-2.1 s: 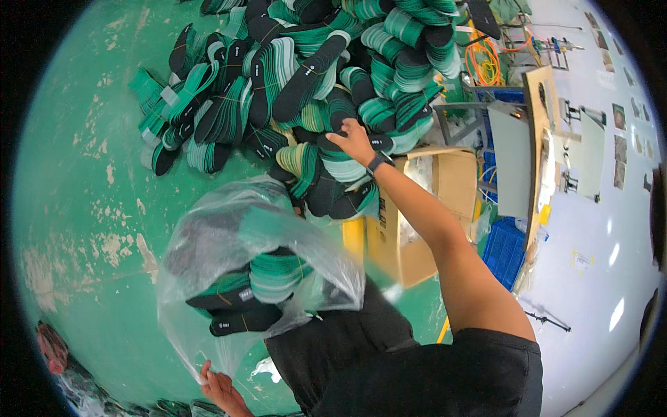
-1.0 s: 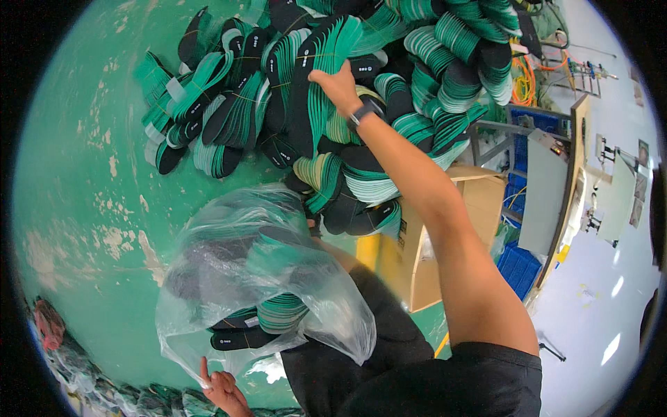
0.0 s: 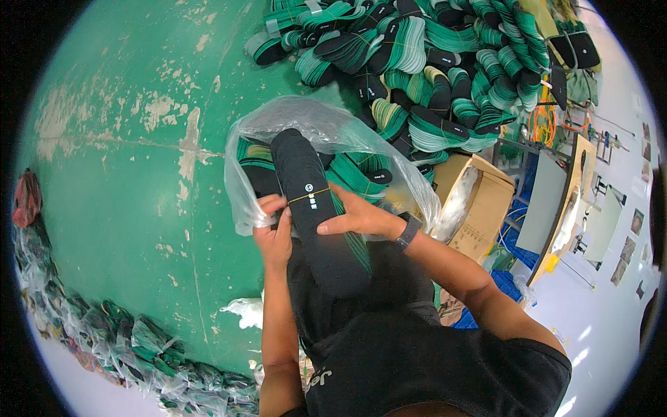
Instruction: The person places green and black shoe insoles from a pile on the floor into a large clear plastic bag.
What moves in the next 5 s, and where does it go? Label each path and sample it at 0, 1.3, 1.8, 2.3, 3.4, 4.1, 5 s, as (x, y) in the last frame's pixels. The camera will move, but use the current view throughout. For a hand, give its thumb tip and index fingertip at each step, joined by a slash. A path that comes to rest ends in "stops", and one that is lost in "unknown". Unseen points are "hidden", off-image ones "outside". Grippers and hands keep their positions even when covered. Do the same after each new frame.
large clear plastic bag: (328, 162) (322, 154) (299, 169) (321, 172) (318, 161) (324, 166) (315, 162)
green and black insole bundle: (318, 208) (305, 181) (311, 201) (316, 165) (338, 142) stops
left hand: (288, 212)/(283, 202) (304, 220)/(284, 189) (220, 254)/(225, 229) (232, 241)/(234, 216) (203, 223)/(206, 221) (207, 244)/(212, 241) (221, 250)/(224, 252)
right hand: (322, 231)/(321, 179) (311, 207)/(319, 164) (350, 242)/(329, 195) (328, 155)/(335, 119) (444, 133)/(443, 157) (446, 142)/(449, 147) (445, 123)/(442, 128)

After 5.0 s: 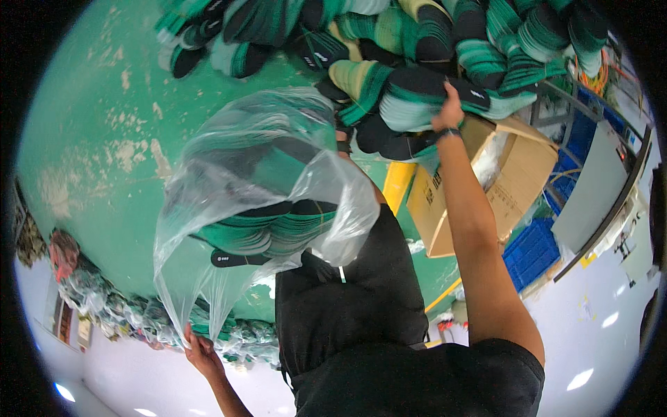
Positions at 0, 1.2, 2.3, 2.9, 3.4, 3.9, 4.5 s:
large clear plastic bag: (258, 198) (228, 271) (256, 211) (261, 250) (269, 276) (280, 263) (273, 274)
pale green and black insole bundle: (427, 99) (202, 291) hidden hidden hidden hidden hidden
green and black insole bundle: (380, 133) (380, 133) (392, 112) (425, 192) (278, 329) (307, 267) (289, 259)
left hand: (189, 334)/(194, 330) (172, 338)/(167, 319) (163, 348)/(172, 343) (293, 262)/(293, 237) (376, 259)/(383, 246) (402, 244)/(403, 225) (376, 279)/(393, 257)
right hand: (447, 85)/(446, 89) (320, 281)/(326, 265) (369, 107)/(398, 126) (423, 185)/(438, 170) (282, 357)/(285, 316) (325, 241)/(315, 230) (347, 290)/(350, 278)

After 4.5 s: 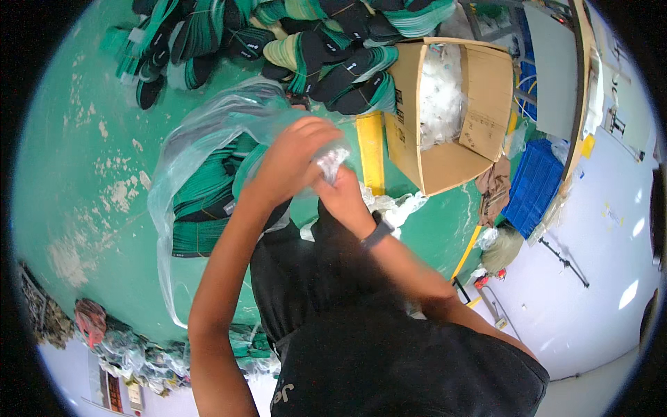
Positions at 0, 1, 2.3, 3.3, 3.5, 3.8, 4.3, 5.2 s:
large clear plastic bag: (229, 177) (225, 216) (247, 185) (260, 187) (245, 184) (225, 199) (234, 185) (238, 170)
yellow-green and black insole bundle: (294, 57) (294, 57) (294, 57) (318, 47) (325, 52) (323, 111) (212, 235) hidden
left hand: (330, 165)/(337, 136) (211, 301)/(203, 311) (225, 344)/(216, 342) (210, 335)/(219, 338) (204, 340)/(217, 341) (200, 332)/(195, 312) (197, 334)/(195, 319) (202, 316)/(205, 307)
right hand: (305, 184)/(308, 175) (332, 232)/(333, 247) (294, 75)/(323, 56) (307, 54)/(339, 35) (319, 63)/(349, 38) (308, 165)/(355, 55) (227, 261)/(203, 242) (356, 57)/(373, 72)

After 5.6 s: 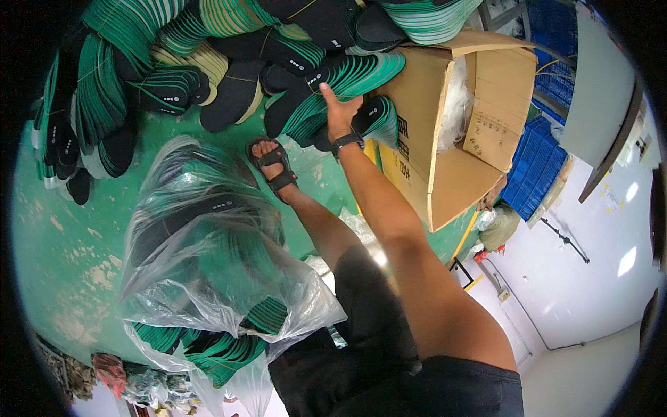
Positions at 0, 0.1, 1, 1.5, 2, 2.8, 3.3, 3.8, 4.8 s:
large clear plastic bag: (214, 266) (215, 263) (210, 352) (210, 352) (203, 313) (214, 334) (223, 305) (208, 322) (222, 297)
green and black insole bundle: (328, 92) (332, 89) outside outside outside (217, 358) (213, 394) hidden hidden
green and black insole bundle: (373, 120) (373, 120) (373, 120) (373, 120) (373, 120) (373, 120) (373, 120) (373, 120) (359, 113)
left hand: outside/(238, 416) outside/(237, 416) outside outside outside outside outside outside (231, 407)/outside
right hand: (323, 86)/(356, 84) (315, 83)/(356, 81) outside outside outside (211, 370)/(181, 347) (238, 387)/(213, 389) outside (348, 112)/(373, 124)

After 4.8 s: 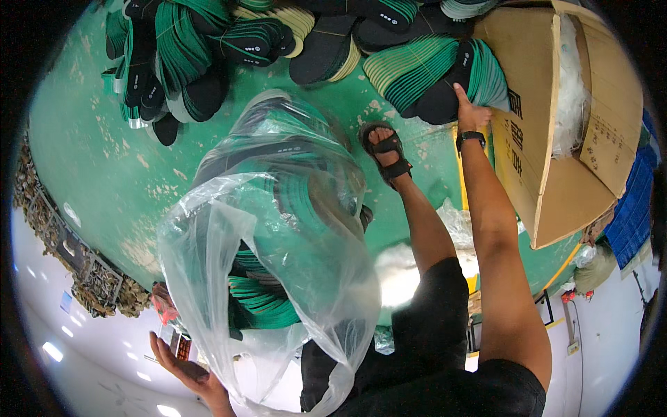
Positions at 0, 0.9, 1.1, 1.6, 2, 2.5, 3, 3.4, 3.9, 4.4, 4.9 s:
large clear plastic bag: (271, 245) (249, 317) (268, 306) (285, 238) (289, 222) (319, 204) (254, 309) (228, 356) (230, 371) (228, 338) (280, 224)
green and black insole bundle: (467, 83) (397, 183) (415, 139) (437, 133) (445, 146) (456, 139) (474, 189) (240, 309) (250, 294) (233, 285) (233, 285)
left hand: (214, 350)/(158, 342) (193, 345)/(174, 325) (180, 330)/(182, 311) (185, 314)/(187, 292) (171, 287)/(170, 281) (214, 320)/(198, 287) (207, 329)/(158, 305) (187, 377)/(146, 346) (205, 395)/(180, 379) (223, 371)/(167, 353) (283, 346)/(267, 339)
right hand: (457, 83)/(486, 104) (404, 237)/(443, 200) (387, 190)/(431, 173) (409, 142)/(455, 142) (435, 151)/(455, 145) (436, 141)/(471, 146) (448, 231)/(479, 198) (264, 397)/(245, 340) (230, 340)/(212, 322) (419, 255)/(428, 229) (407, 45)/(456, 71)

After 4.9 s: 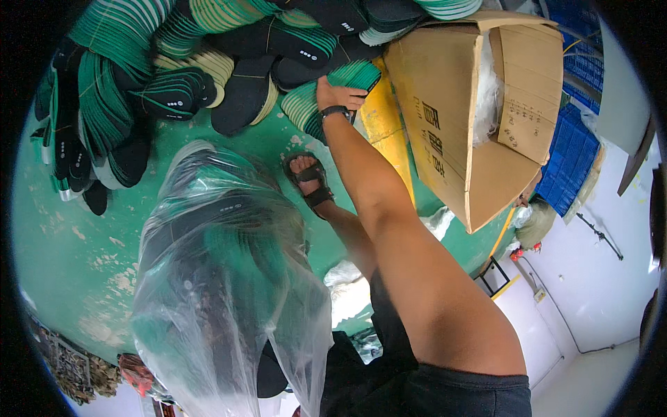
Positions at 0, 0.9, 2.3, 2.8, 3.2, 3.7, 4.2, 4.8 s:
large clear plastic bag: (229, 276) (224, 303) outside (239, 414) (240, 393) outside (223, 338) (217, 317)
green and yellow striped insole bundle: (325, 99) (398, 208) (254, 411) (254, 405) stops
left hand: (275, 389)/(257, 388) outside outside outside outside outside outside outside
right hand: (322, 76)/(370, 94) (393, 214)/(416, 167) (273, 410)/(238, 415) outside outside/(342, 406) outside unknown

